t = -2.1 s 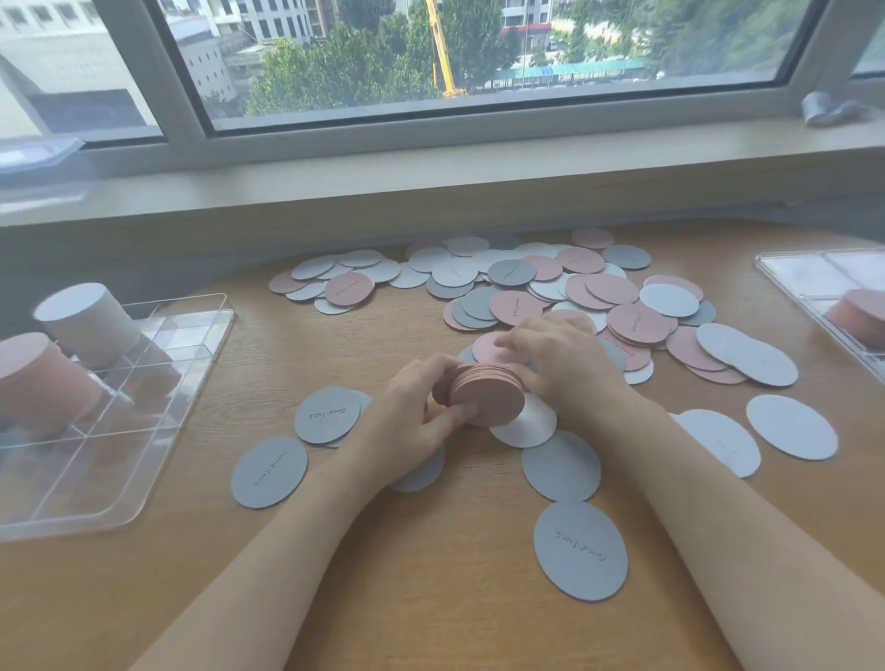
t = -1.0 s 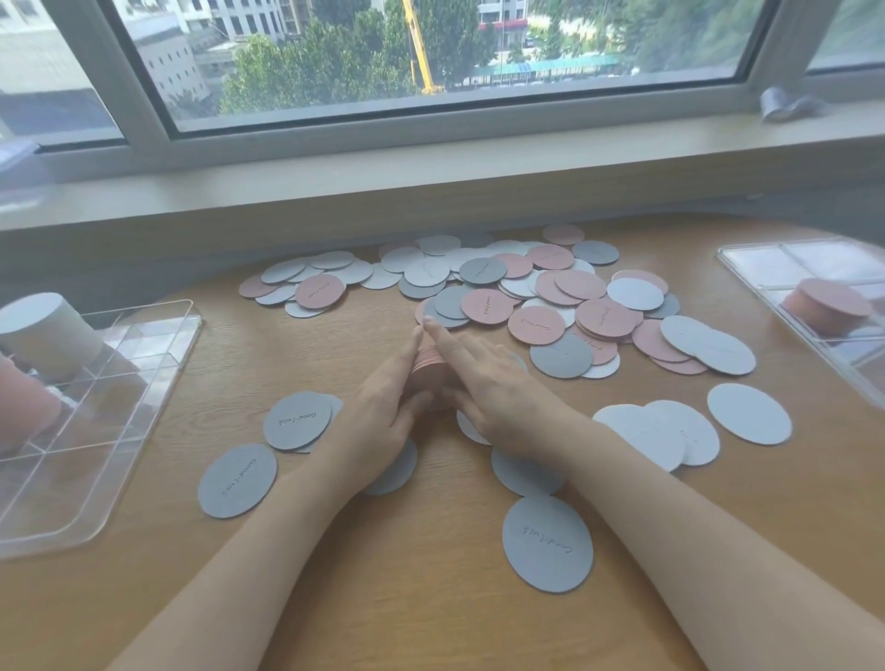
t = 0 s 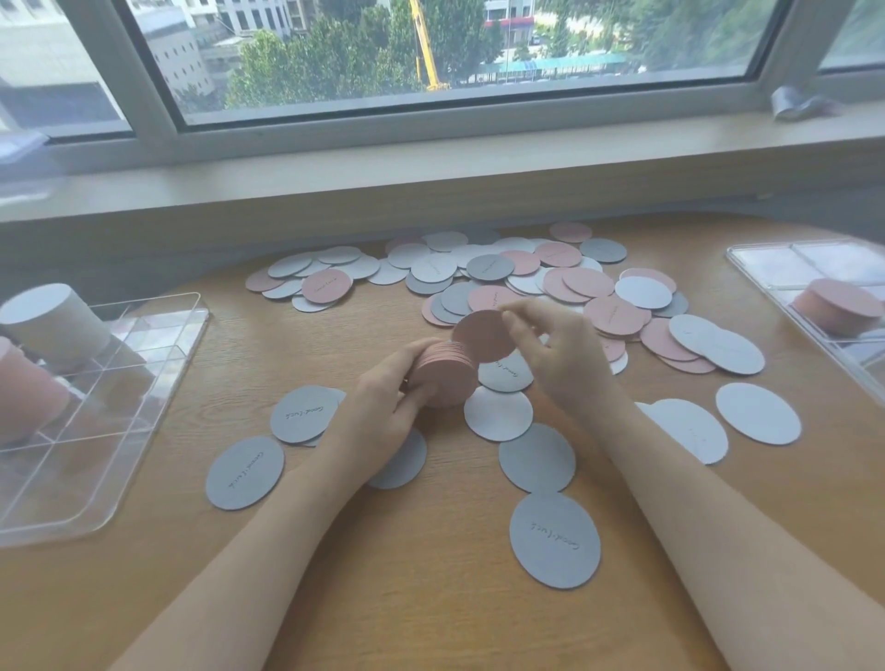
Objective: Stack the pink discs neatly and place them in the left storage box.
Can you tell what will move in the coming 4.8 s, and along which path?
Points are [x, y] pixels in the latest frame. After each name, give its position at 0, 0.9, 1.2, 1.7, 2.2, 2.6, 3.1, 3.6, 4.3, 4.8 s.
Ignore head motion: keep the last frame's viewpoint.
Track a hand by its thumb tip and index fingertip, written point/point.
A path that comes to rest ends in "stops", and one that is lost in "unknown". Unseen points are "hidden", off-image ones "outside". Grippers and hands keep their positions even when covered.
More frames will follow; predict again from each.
pink disc: [617, 314] [606, 314] [604, 314] [609, 297] [469, 347] hidden hidden hidden hidden hidden
pink disc: [611, 347] [611, 347] [611, 347] [611, 347] [611, 347] [611, 347] [611, 347] [611, 347] [583, 335] [563, 336]
gray disc: [576, 351] [576, 351] [576, 351] [576, 351] [576, 351] [576, 351] [566, 352] [560, 353] [549, 351] [533, 339]
left hand: [429, 386]/[440, 338] [440, 393]/[442, 359] [439, 394]/[441, 361] [441, 395]/[443, 364] [439, 394]/[442, 342] [452, 395]/[422, 338] [434, 384]/[429, 371] [437, 383]/[433, 370] stops
right hand: [510, 314]/[492, 316] [538, 313]/[533, 293] [588, 325]/[607, 302] [638, 277]/[631, 277] [484, 347]/[461, 339] [452, 385]/[436, 321] [513, 316]/[499, 296] [581, 338]/[601, 329] [560, 339]/[590, 318] [542, 321]/[566, 304]

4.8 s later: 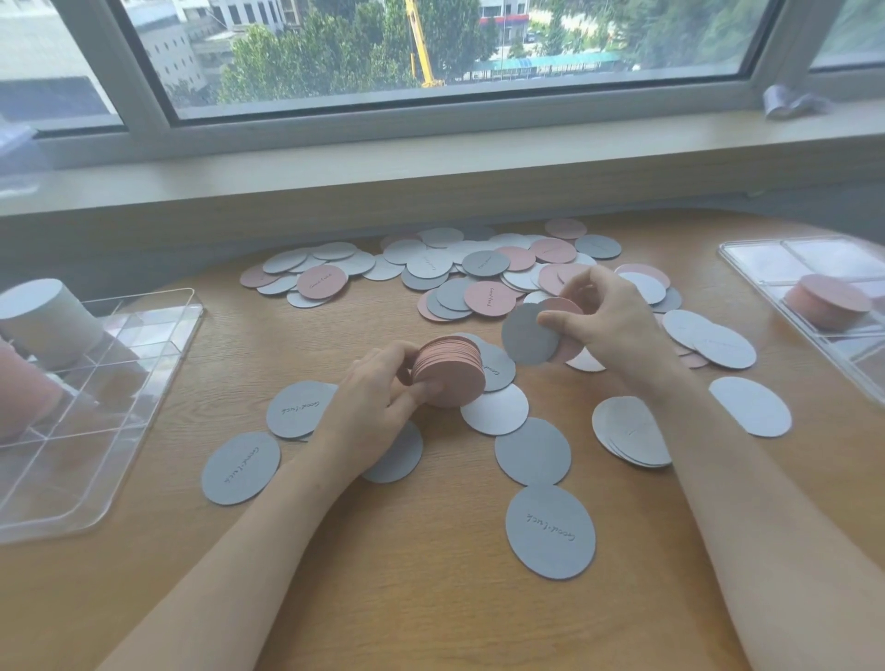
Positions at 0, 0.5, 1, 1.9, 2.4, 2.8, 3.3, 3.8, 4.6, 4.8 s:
stack of pink discs: [448, 371] [455, 379] [454, 374] [451, 373] [451, 375] [457, 372] [463, 379] [463, 373] [467, 380] [468, 380]
pink disc: [560, 329] [515, 324] hidden hidden hidden hidden hidden hidden hidden hidden
gray disc: [530, 333] [523, 380] [524, 385] stops
pink disc: [659, 335] [659, 335] [659, 335] [660, 334] [660, 333] [663, 312] [477, 342] hidden hidden hidden
left hand: [436, 380]/[433, 365] [441, 388]/[441, 370] [444, 383]/[439, 357] [440, 386]/[437, 353] [440, 387]/[437, 360] [445, 387]/[442, 357] [449, 392]/[448, 343] [463, 389]/[446, 336] [458, 396]/[450, 349] [458, 397]/[452, 349]
right hand: [538, 317]/[562, 299] [502, 310]/[514, 302] [451, 399]/[437, 329] [589, 322]/[598, 308] [652, 338]/[662, 332] [701, 300]/[700, 312] [500, 338]/[494, 346] [475, 367]/[467, 323] [612, 330]/[615, 312] [616, 328]/[617, 312]

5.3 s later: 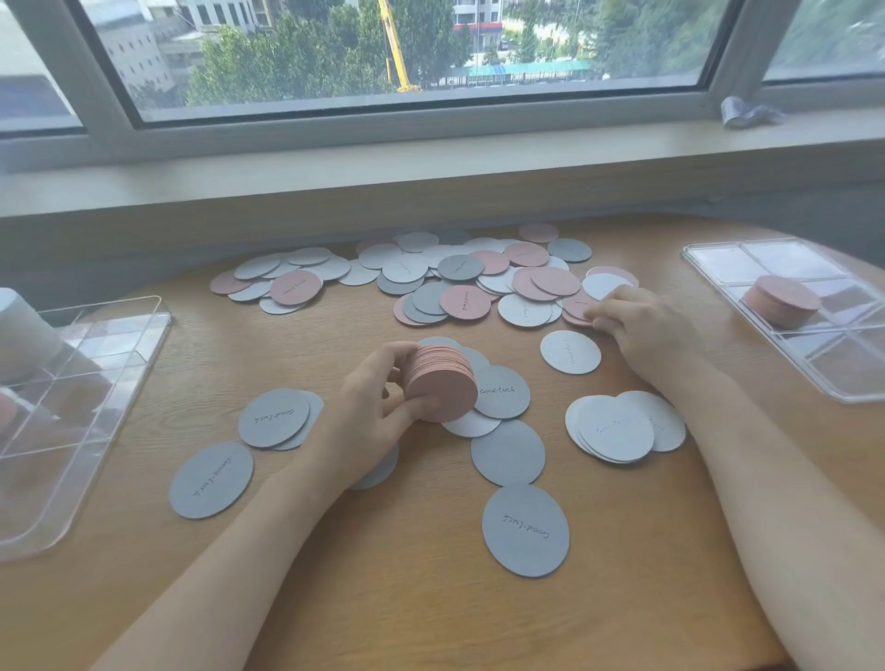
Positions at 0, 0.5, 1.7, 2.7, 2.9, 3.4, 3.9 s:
stack of pink discs: [440, 383] [437, 382] [432, 380] [423, 365] [453, 357] [459, 352] [462, 352]
left hand: [431, 402]/[423, 355] [430, 402]/[422, 355] [435, 402]/[418, 352] [403, 373]/[399, 325] [381, 337]/[381, 311] [422, 324]/[404, 296] [427, 333]/[417, 298]
right hand: [597, 318]/[589, 317] [623, 284]/[612, 285] [470, 315]/[467, 293] [423, 393]/[419, 315] [468, 375]/[445, 311] stops

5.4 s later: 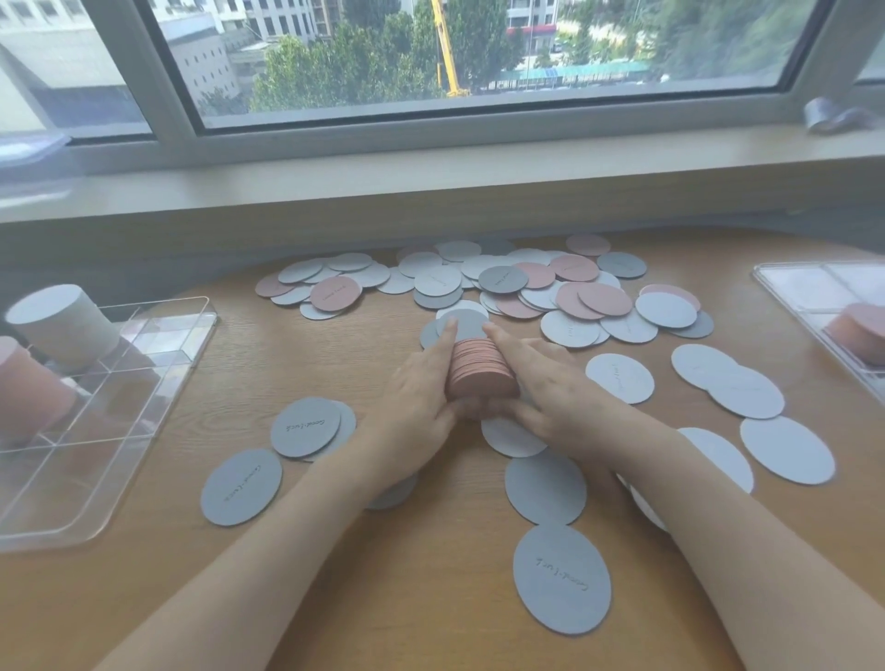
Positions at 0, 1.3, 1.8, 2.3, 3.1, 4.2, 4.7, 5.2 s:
stack of pink discs: [480, 378] [460, 379] [459, 373] [462, 383] stops
pink disc: [519, 306] [478, 344] hidden hidden hidden hidden hidden hidden
pair of pink discs: [595, 300] [595, 300] [595, 300] [595, 300] [578, 295] [503, 335] hidden hidden
left hand: [479, 393]/[453, 314] [454, 398]/[435, 322] [455, 395]/[427, 319] [461, 402]/[448, 346] [462, 404]/[449, 347] [459, 405]/[452, 346] [459, 401]/[448, 329] [462, 406]/[450, 346]
right hand: [480, 399]/[485, 322] [503, 329]/[490, 323] [467, 382]/[465, 318] [537, 299]/[548, 276] [584, 287]/[596, 288] [535, 327]/[516, 317] [473, 362]/[459, 322] [591, 290]/[585, 282]

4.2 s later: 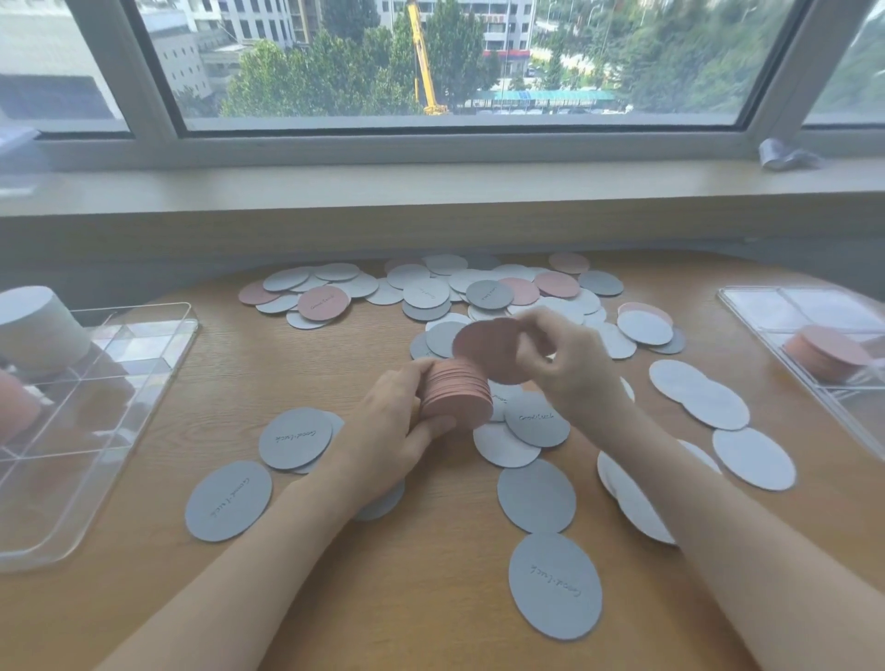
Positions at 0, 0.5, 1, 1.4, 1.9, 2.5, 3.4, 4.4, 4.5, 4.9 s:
pink disc: [649, 309] [649, 309] [649, 309] [633, 308] [614, 309] [546, 356] hidden hidden hidden hidden
white disc: [644, 327] [644, 327] [644, 327] [636, 328] [616, 332] [564, 400] [542, 396] stops
pink disc: [556, 284] [556, 284] [556, 284] [556, 284] [556, 284] [556, 284] [556, 284] [530, 286] [534, 284] [522, 308]
left hand: [451, 417]/[444, 358] [451, 412]/[440, 342] [454, 417]/[444, 358] [454, 416]/[441, 360] [455, 417]/[440, 359] [455, 419]/[442, 360] [457, 418]/[434, 341] [454, 419]/[442, 356] stops
right hand: [525, 341]/[507, 331] [466, 374]/[452, 335] [575, 307]/[569, 300] [631, 322]/[655, 316] [620, 309]/[624, 308] [558, 361]/[550, 339] [466, 363]/[443, 345] [532, 287]/[539, 279] [545, 280]/[546, 270] [541, 313]/[509, 289]

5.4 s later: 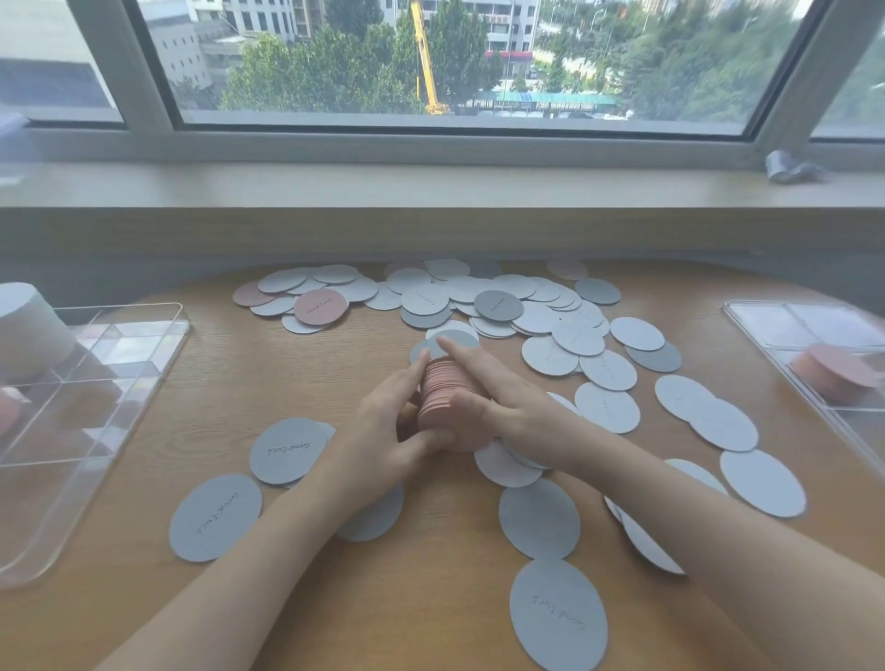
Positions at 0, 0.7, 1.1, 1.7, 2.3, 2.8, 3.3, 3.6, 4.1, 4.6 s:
pink disc: [566, 270] [566, 270] [566, 270] [562, 277] [509, 352] hidden hidden hidden hidden hidden
pink disc: hidden hidden hidden hidden hidden hidden hidden hidden [511, 320] [472, 363]
left hand: [454, 431]/[430, 343] [460, 436]/[441, 371] [456, 424]/[431, 370] [454, 429]/[429, 371] [454, 440]/[435, 374] [460, 437]/[441, 358] stops
right hand: [447, 395]/[438, 339] [487, 339]/[490, 321] [567, 274]/[583, 260] [568, 277]/[569, 278] [519, 349]/[504, 335] [500, 326]/[485, 326] [524, 327]/[524, 324] [514, 338]/[524, 326] [534, 318]/[531, 319] [485, 344]/[475, 342]

